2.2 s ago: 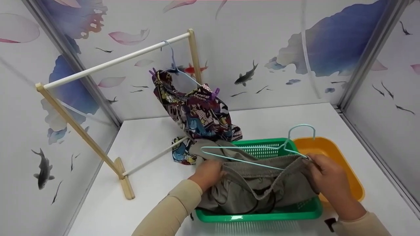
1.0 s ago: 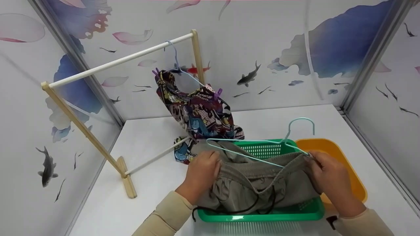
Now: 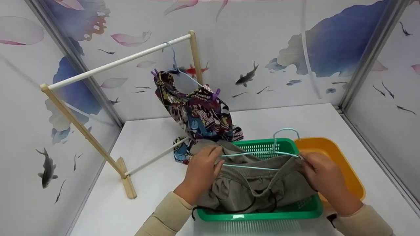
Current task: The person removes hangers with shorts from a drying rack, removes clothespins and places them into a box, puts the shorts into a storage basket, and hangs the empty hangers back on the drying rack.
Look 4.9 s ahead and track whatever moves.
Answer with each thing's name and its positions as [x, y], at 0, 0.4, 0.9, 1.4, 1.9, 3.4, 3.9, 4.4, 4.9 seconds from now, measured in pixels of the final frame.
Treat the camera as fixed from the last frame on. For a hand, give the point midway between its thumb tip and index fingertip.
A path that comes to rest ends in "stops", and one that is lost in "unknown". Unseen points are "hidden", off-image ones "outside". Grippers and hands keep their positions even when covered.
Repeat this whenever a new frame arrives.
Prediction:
mint green wire hanger: [262, 158] [260, 161] [258, 160] [254, 160] [245, 159] [207, 155] [205, 157] stops
khaki drawstring shorts: [253, 183] [252, 183] [252, 183] [250, 183] [249, 182] [246, 184] [244, 182] [241, 181] [239, 181]
left hand: [226, 154] [226, 157] [228, 160] [223, 162] [214, 160] [173, 175] [174, 180] [176, 184] [176, 185]
right hand: [301, 158] [298, 159] [295, 156] [292, 157] [289, 157] [280, 160] [262, 163] [245, 170] [238, 175]

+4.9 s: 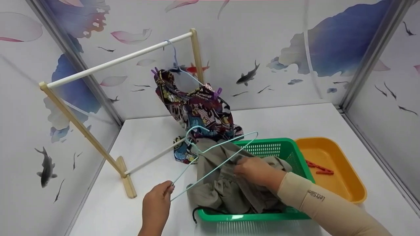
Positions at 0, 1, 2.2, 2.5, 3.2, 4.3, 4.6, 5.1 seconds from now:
mint green wire hanger: [207, 159] [207, 160] [195, 155] [185, 153] [166, 146] [146, 135] [147, 131] [138, 124]
left hand: [177, 185] [179, 186] [164, 186] [157, 185] [141, 184] [124, 172] [126, 166] [127, 159]
right hand: [239, 175] [231, 173] [260, 160] [274, 159] [298, 167] [305, 170] [306, 175] [308, 179]

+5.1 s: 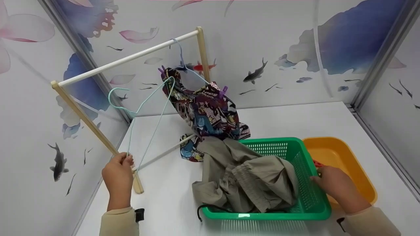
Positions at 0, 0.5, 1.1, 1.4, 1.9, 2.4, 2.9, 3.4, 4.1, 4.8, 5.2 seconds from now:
mint green wire hanger: [145, 122] [148, 120] [141, 116] [136, 112] [131, 108] [126, 105] [125, 105] [125, 106] [125, 108] stops
left hand: [134, 156] [145, 152] [148, 144] [146, 140] [141, 133] [138, 129] [136, 126] [138, 126] [138, 127] [134, 127] [133, 128]

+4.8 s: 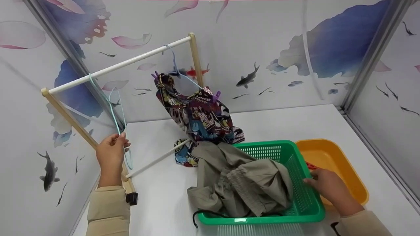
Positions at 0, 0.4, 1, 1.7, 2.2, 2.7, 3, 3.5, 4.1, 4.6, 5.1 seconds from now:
left hand: [127, 134] [126, 134] [126, 137] [124, 142] [138, 164] [168, 175] [186, 183] [200, 194] [205, 197] [207, 200] [203, 200]
right hand: [307, 181] [306, 182] [307, 182] [307, 181] [308, 178] [303, 167] [296, 162] [284, 160] [278, 162] [278, 163] [275, 167]

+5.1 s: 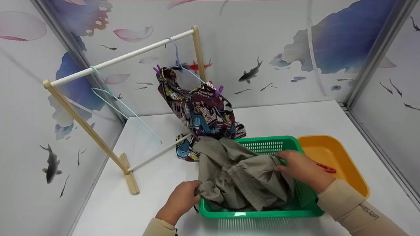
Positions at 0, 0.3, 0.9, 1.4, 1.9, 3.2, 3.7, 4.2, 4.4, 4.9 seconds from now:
khaki drawstring shorts: [243, 176] [243, 176] [243, 175] [242, 175] [241, 175] [252, 178] [257, 178] [261, 179] [261, 179] [257, 178]
left hand: [204, 194] [204, 184] [207, 171] [208, 170] [209, 168] [245, 170] [259, 178] [267, 183] [262, 177] [246, 166]
right hand: [276, 162] [273, 164] [272, 170] [271, 169] [272, 168] [282, 172] [286, 179] [286, 176] [286, 170] [281, 164]

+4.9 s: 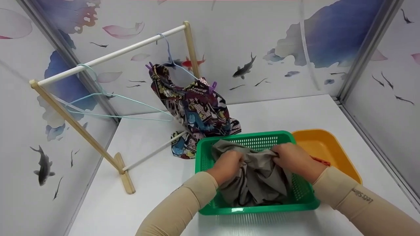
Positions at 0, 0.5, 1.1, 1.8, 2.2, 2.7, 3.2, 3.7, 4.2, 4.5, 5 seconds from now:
left hand: [242, 161] [237, 164] [233, 166] [232, 166] [232, 164] [231, 153] [225, 138] [224, 129] [220, 119] [220, 112] [222, 105]
right hand: [276, 159] [269, 161] [266, 163] [266, 162] [264, 160] [263, 154] [274, 152] [285, 155] [297, 163] [303, 167] [307, 174]

